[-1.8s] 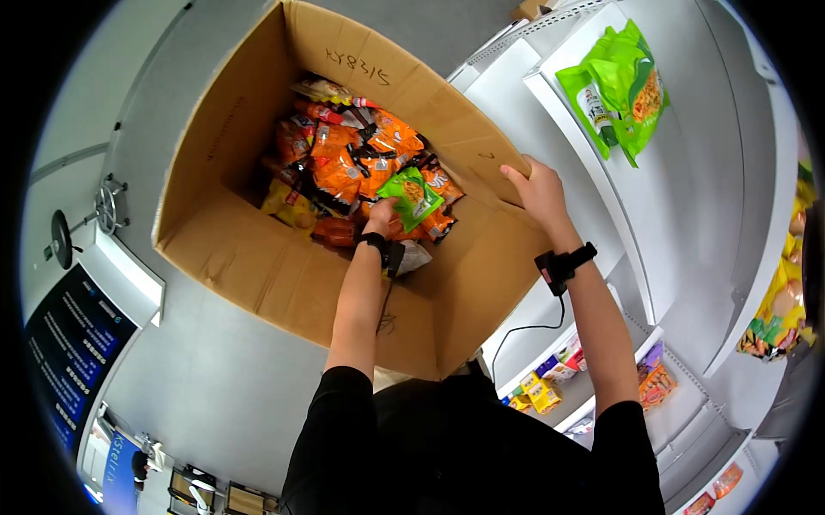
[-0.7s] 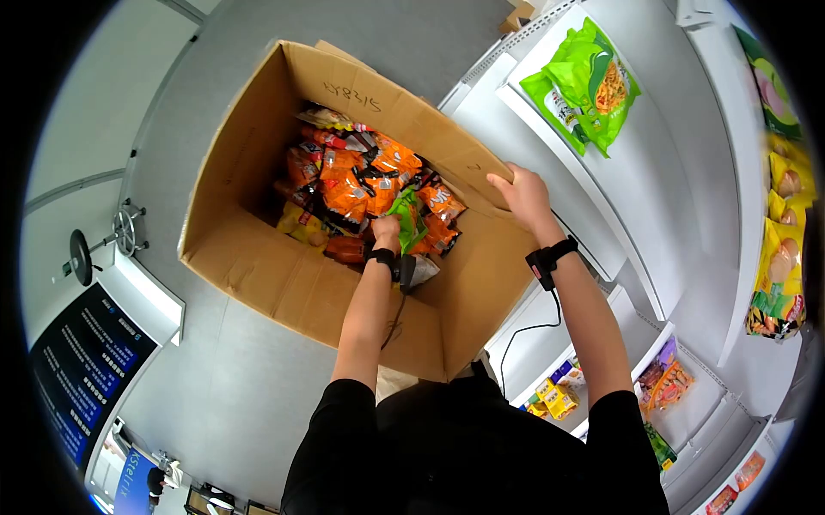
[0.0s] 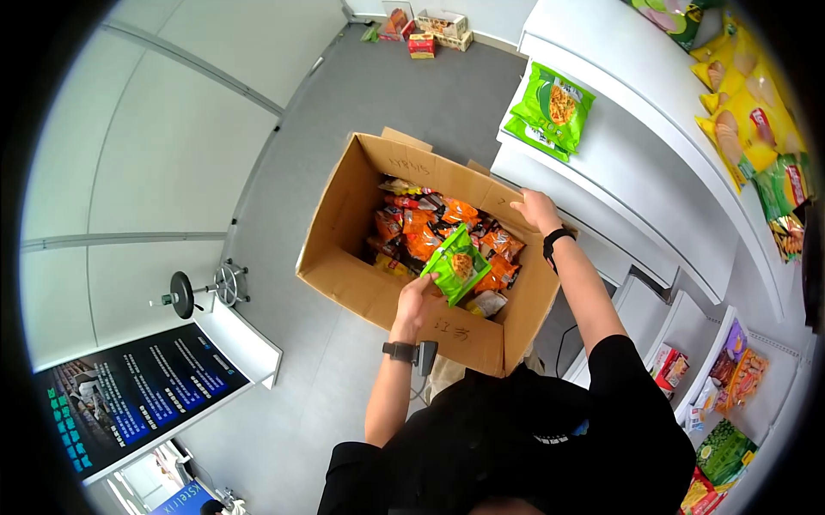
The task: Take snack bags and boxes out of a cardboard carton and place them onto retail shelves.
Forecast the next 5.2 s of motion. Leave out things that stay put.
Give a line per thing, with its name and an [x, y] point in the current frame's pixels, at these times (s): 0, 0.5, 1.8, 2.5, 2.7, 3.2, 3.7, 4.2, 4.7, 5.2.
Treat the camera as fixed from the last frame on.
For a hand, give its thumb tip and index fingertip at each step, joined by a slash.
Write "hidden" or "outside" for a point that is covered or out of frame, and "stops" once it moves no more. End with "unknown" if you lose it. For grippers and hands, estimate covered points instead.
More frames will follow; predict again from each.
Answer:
green snack bag: [456, 265] [462, 274] [620, 200] [609, 196] [627, 163] [665, 67] stops
left hand: [427, 276]/[437, 276] [414, 287]/[423, 289] [445, 294]/[459, 291] [442, 294]/[456, 292] [436, 298]/[450, 294] [417, 311]/[430, 309] [418, 307]/[431, 306] [416, 307]/[430, 305] [423, 296]/[436, 294] [445, 285]/[455, 285]
right hand: [514, 204]/[521, 194] [500, 252]/[498, 241] [643, 231]/[642, 219] [650, 241]/[646, 214] [687, 228]/[678, 190] [701, 111]/[692, 103] [703, 137]/[698, 131] [700, 145]/[691, 129] [599, 203]/[593, 196] [526, 190]/[528, 194]

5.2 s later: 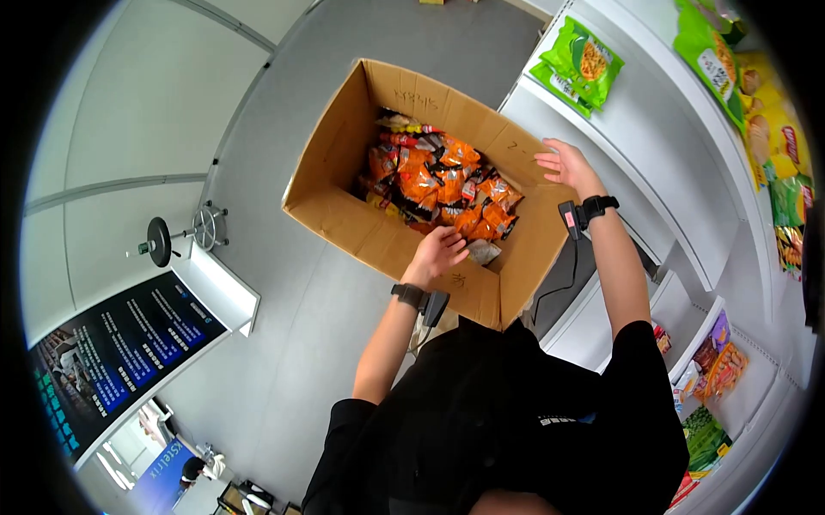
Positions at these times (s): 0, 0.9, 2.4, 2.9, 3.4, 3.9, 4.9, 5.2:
yellow Lay's chip bag: [380, 203] [380, 203] [388, 208] [418, 165] [468, 190] [572, 258] [711, 274] [715, 284]
left hand: [447, 227]/[457, 229] [393, 203]/[398, 210] [386, 212]/[381, 214] [402, 164]/[401, 165] [427, 181]/[433, 172] [531, 199]/[537, 193] [686, 126]/[680, 121] [701, 73]/[676, 45]
right hand: [545, 138]/[543, 144] [534, 146]/[542, 145] [536, 147]/[541, 144] [538, 148]/[543, 145] [540, 154]/[546, 151] [580, 263]/[569, 231] [680, 277]/[680, 243] [685, 285]/[684, 253]

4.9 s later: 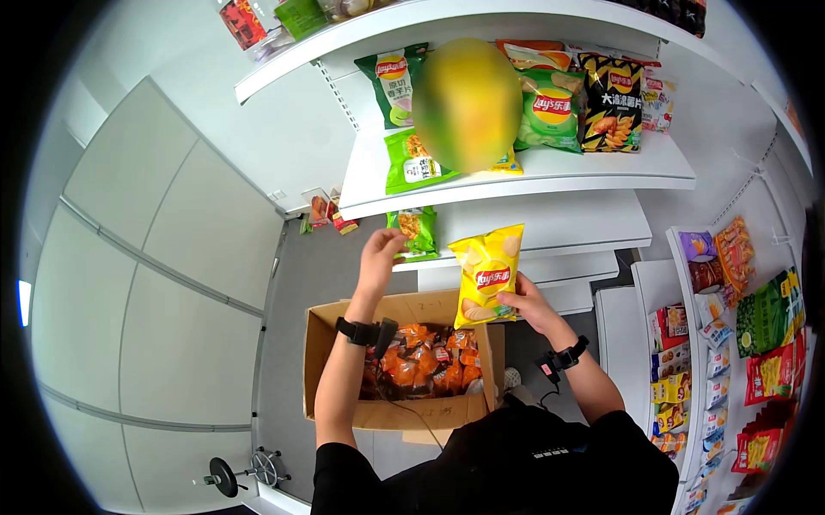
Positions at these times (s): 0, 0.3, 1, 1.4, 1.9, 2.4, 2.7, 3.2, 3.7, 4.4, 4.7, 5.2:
green snack bag: [414, 161] [414, 161] [405, 187] [465, 286] [465, 239] [465, 227] [461, 237] stops
yellow Lay's chip bag: [487, 276] [504, 275] [536, 285] [533, 290] [564, 297] [564, 288] [549, 286] [509, 269] [463, 227] [395, 122] [406, 108] [409, 104]
left hand: [400, 238]/[402, 236] [390, 199]/[381, 196] [380, 211]/[383, 213] [437, 301]/[433, 309] [448, 249]/[445, 254] [446, 240]/[444, 236] [443, 247]/[440, 240] [494, 293]/[487, 274] [464, 259]/[450, 241] [404, 143]/[399, 133] [413, 130]/[410, 121] [418, 125]/[408, 110]
right hand: [499, 295]/[497, 275] [514, 293]/[512, 275] [547, 301]/[540, 285] [544, 305]/[538, 292] [574, 310]/[570, 297] [573, 300]/[569, 288] [559, 299]/[554, 286] [520, 285]/[515, 269] [481, 256]/[479, 226] [545, 263]/[539, 255] [559, 270]/[552, 261] [561, 272]/[555, 264]

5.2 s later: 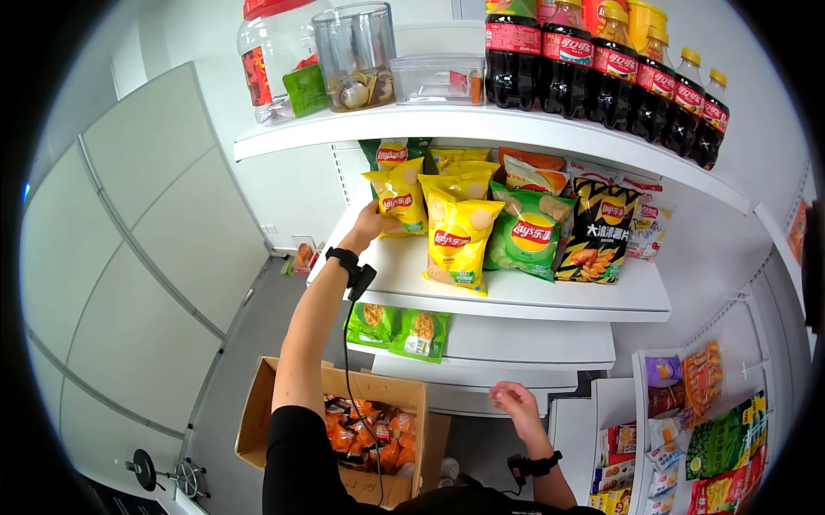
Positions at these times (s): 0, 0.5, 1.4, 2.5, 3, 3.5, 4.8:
white and yellow snack bag: [405, 471] [405, 471] [405, 471] [405, 471] [402, 468] [407, 471] [346, 434]
left hand: [399, 223]/[396, 204] [344, 268]/[340, 258] [271, 424]/[278, 425] [365, 461]/[369, 467] [396, 468]/[399, 478] [399, 476]/[405, 482] [324, 435]/[330, 439]
right hand: [502, 394]/[498, 386] [470, 397]/[465, 391] [395, 421]/[396, 416] [370, 394]/[371, 371] [370, 397]/[369, 372] [368, 396]/[368, 371] [378, 408]/[379, 376]

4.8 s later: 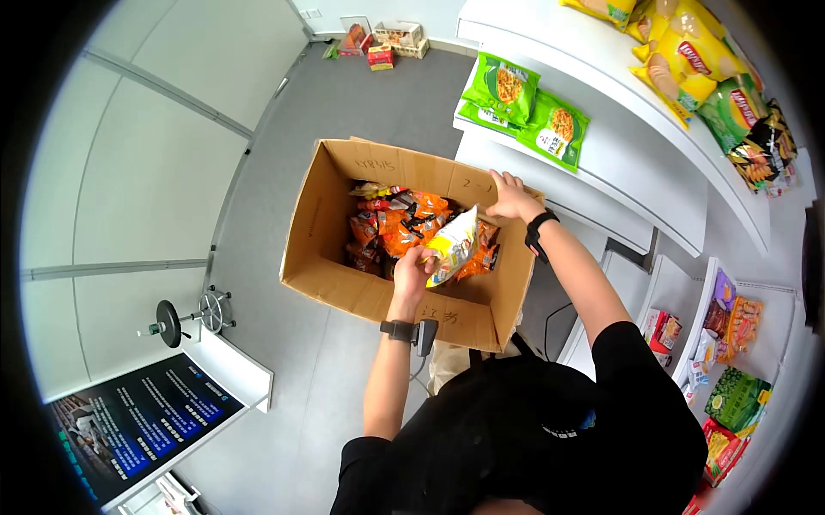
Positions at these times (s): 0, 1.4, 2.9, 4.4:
white and yellow snack bag: [452, 246] [601, 227] [800, 262] [783, 197]
left hand: [419, 247]/[427, 252] [527, 231]/[520, 242] [710, 293]/[712, 259] [695, 261]/[686, 233]
right hand: [489, 213]/[493, 172] [615, 255]/[615, 223] [803, 287]/[803, 270] [787, 217]/[787, 208]

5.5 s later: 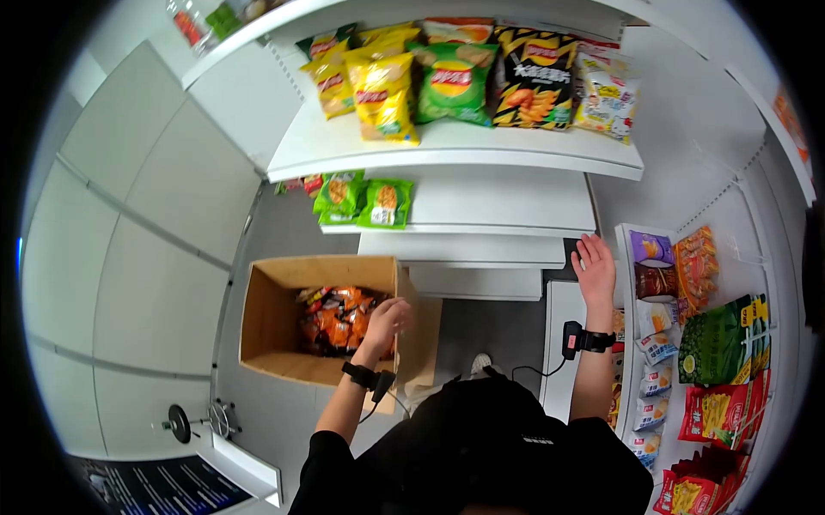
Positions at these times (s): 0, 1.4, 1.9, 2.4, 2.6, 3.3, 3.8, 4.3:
slim red and orange snack pack: hidden [313, 306] [313, 306] [313, 306] [313, 306] [310, 307] [307, 299] [299, 296]
left hand: [402, 303]/[405, 300] [299, 350]/[309, 348] [312, 319]/[316, 323] [322, 311]/[328, 315] [320, 306]/[327, 310] [316, 304]/[320, 306] [307, 302]/[312, 305] [302, 320]/[310, 323]
right hand: [605, 243]/[593, 236] [365, 264]/[366, 266] [340, 244]/[348, 250] [338, 260]/[351, 264] [340, 262]/[353, 264] [343, 261]/[355, 259] [345, 262]/[355, 265] [347, 264]/[354, 250]

